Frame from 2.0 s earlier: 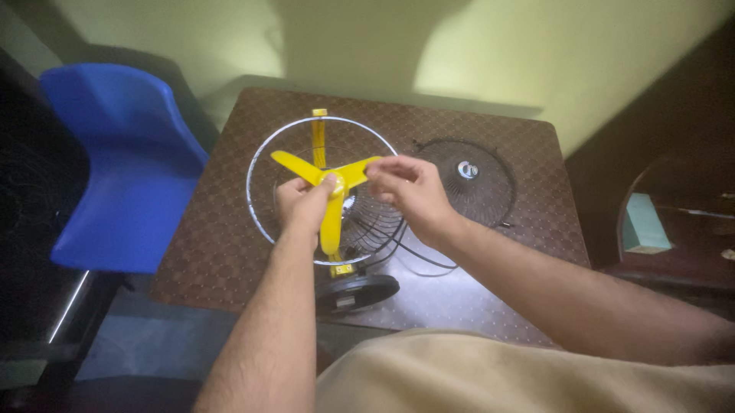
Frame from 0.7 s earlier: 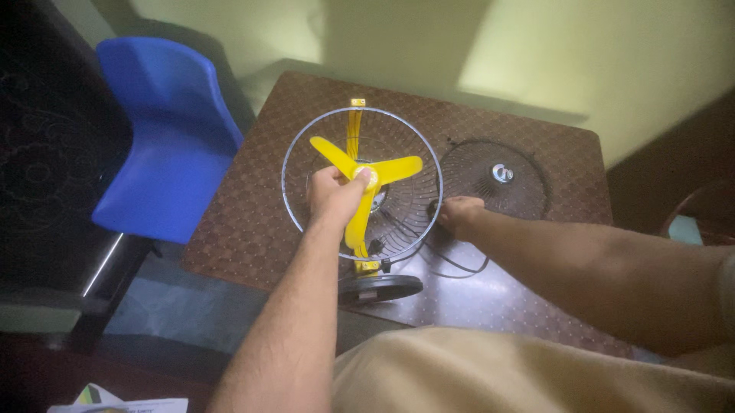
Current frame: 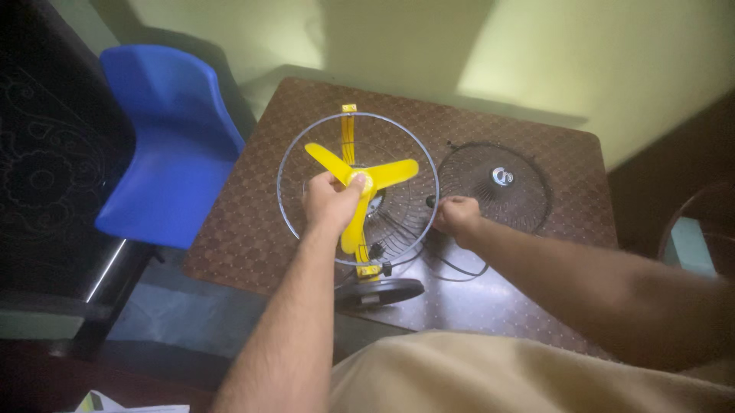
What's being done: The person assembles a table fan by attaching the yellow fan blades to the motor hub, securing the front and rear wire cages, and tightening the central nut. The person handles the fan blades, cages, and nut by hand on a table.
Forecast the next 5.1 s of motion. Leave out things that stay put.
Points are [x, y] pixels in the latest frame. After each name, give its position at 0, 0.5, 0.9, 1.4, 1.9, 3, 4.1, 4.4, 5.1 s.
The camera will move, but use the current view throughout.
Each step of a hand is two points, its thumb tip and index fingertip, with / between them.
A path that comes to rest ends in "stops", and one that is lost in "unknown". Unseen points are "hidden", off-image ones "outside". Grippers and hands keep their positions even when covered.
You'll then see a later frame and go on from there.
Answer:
yellow three-blade fan propeller: [359, 182] [357, 182] [365, 186] [361, 185] [363, 185] [365, 188] [371, 175] [395, 182] [377, 169]
left hand: [360, 179]/[350, 177] [358, 180]/[353, 178] [351, 181]/[359, 180] [358, 184]/[357, 179] [364, 186]/[357, 175] [359, 175]/[356, 174] [300, 157]/[348, 168] [339, 172]/[346, 171] [318, 169]/[317, 171]
right hand: [437, 204]/[433, 205] [407, 189]/[409, 180] [369, 190]/[383, 167] [369, 186]/[375, 167] [373, 186]/[423, 160] [378, 179]/[387, 172] [394, 167]/[368, 166] [405, 161]/[361, 175] [413, 169]/[374, 186]

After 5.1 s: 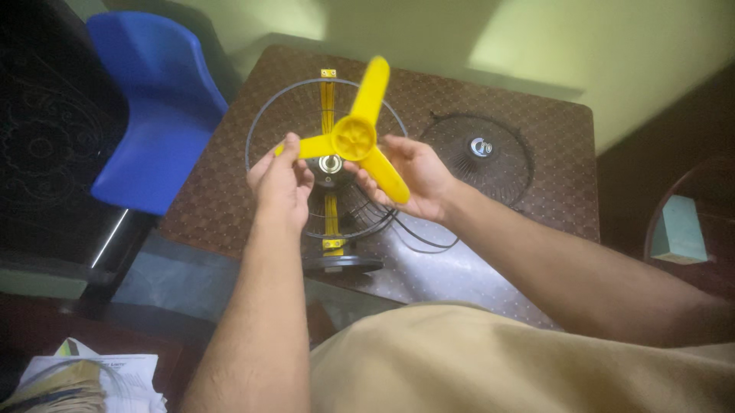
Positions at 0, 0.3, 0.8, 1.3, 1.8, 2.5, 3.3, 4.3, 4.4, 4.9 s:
yellow three-blade fan propeller: [354, 138] [344, 126] [354, 146] [360, 131] [371, 128] [416, 89] [463, 141] stops
table fan body with rear cage and base: [330, 178] [330, 178] [330, 178] [330, 178] [330, 178] [330, 178] [333, 177] [323, 137] [318, 131] [259, 102]
black power cord: [423, 237] [423, 237] [423, 237] [423, 237] [423, 237] [423, 237] [423, 237] [423, 237] [423, 237] [398, 272]
left hand: [293, 137]/[293, 140] [275, 134]/[278, 137] [316, 139]/[320, 129] [323, 147]/[317, 127] [315, 150]/[300, 137] [303, 144]/[299, 143] [286, 194]/[291, 199] [229, 175]/[283, 164] [224, 172]/[281, 161] [216, 143]/[244, 146]
right hand: [388, 137]/[349, 154] [386, 149]/[368, 151] [398, 135]/[398, 131] [404, 131]/[405, 130] [420, 108]/[397, 140] [461, 110]/[423, 124] [458, 174]/[446, 176] [361, 229]/[363, 220] [363, 224]/[368, 214] [411, 276]/[421, 272]

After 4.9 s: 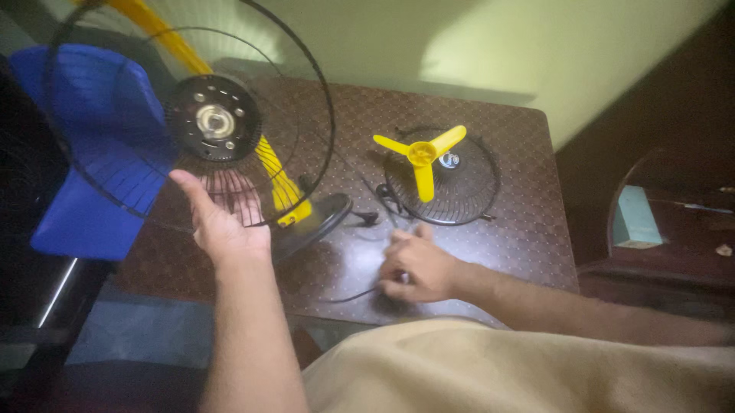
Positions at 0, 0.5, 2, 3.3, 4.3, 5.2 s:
table fan body with rear cage and base: [218, 128] [252, 143] [306, 172] [294, 170] stops
black knob screw: [307, 184] [307, 184] [340, 234] [346, 238] stops
black power cord: [377, 287] [398, 267] [405, 297] stops
left hand: [174, 175]/[205, 174] [206, 179]/[240, 187] [281, 211]/[276, 198] [338, 232]/[258, 241] [335, 234]/[311, 240] [334, 234]/[310, 240]
right hand: [389, 291]/[399, 285] [389, 213]/[393, 209] [339, 236]/[340, 242] [339, 224]/[339, 223] [333, 209]/[334, 215] [338, 218]/[331, 217]

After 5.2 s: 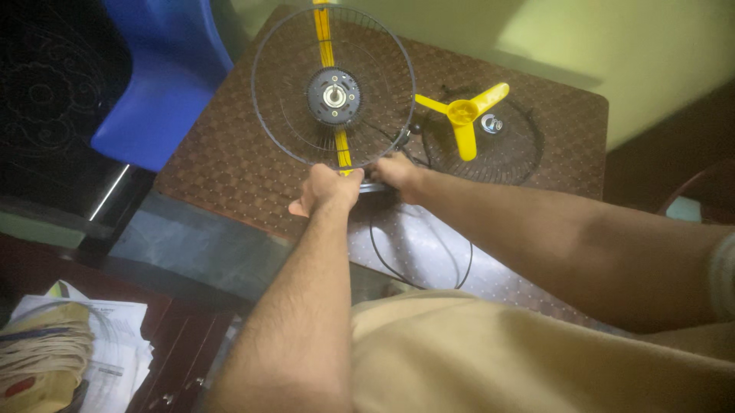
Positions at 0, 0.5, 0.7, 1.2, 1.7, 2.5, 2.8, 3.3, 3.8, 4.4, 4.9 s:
left hand: [362, 175]/[337, 178] [362, 175]/[336, 179] [362, 175]/[339, 180] [364, 178]/[343, 182] [366, 183]/[343, 183] stops
right hand: [368, 166]/[361, 165] [367, 175]/[364, 164] [370, 163]/[367, 171] [378, 170]/[372, 178] [372, 178]/[366, 167] [377, 178]/[368, 172] [381, 182]/[370, 175] [376, 183]/[367, 182] [373, 172]/[366, 187] [378, 170]/[371, 180] [377, 179]/[366, 176]

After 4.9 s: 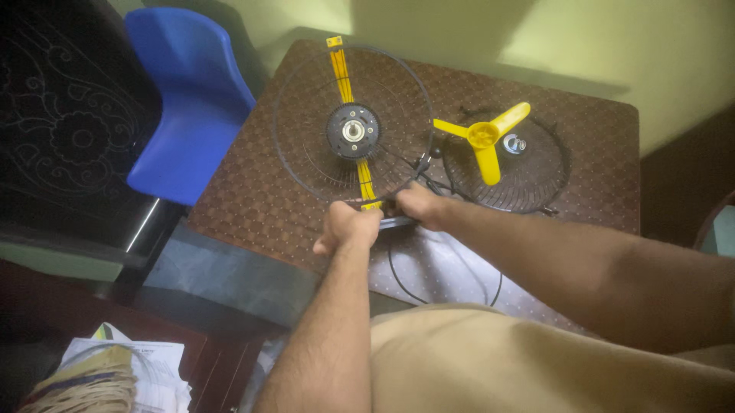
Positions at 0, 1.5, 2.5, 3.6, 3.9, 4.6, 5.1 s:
black knob screw: [390, 205] [389, 208] [392, 207] [404, 170] [401, 183] [438, 241] [439, 235]
left hand: [379, 215]/[364, 208] [379, 219]/[361, 218] [380, 215]/[363, 215] [380, 209]/[365, 209] [380, 206]/[361, 212] [379, 213]/[321, 197] [394, 215]/[331, 183]
right hand: [391, 204]/[381, 202] [395, 205]/[388, 206] [395, 209]/[391, 195] [425, 153]/[398, 161] [410, 186]/[402, 166] [433, 238]/[448, 240] [399, 206]/[393, 202]

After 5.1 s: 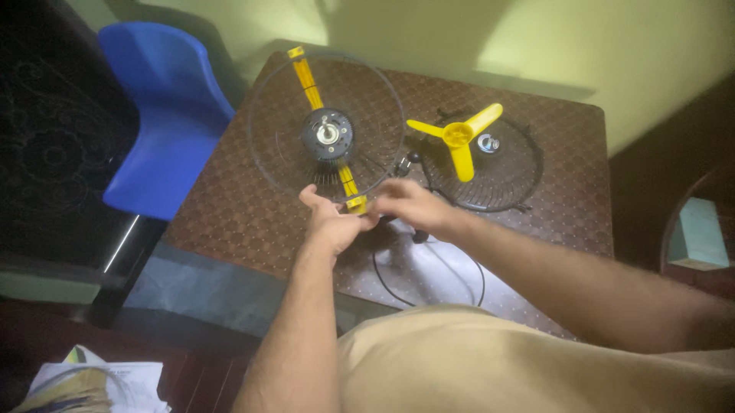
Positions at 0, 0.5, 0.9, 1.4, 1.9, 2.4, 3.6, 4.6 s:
table fan body with rear cage and base: [330, 141] [338, 138] [344, 139] [348, 134] [350, 136] [365, 130] [355, 123] [368, 152]
left hand: [376, 217]/[312, 188] [380, 212]/[320, 166] [379, 212]/[333, 232] [373, 201]/[354, 204] [353, 194]/[357, 188] [361, 181]/[366, 181] [350, 175]/[331, 184] [344, 102]/[347, 114]
right hand: [379, 208]/[373, 205] [369, 197]/[369, 191] [352, 196]/[357, 199] [345, 171]/[354, 180] [351, 181]/[347, 190] [365, 153]/[361, 172] [362, 161]/[351, 141] [416, 67]/[393, 67]

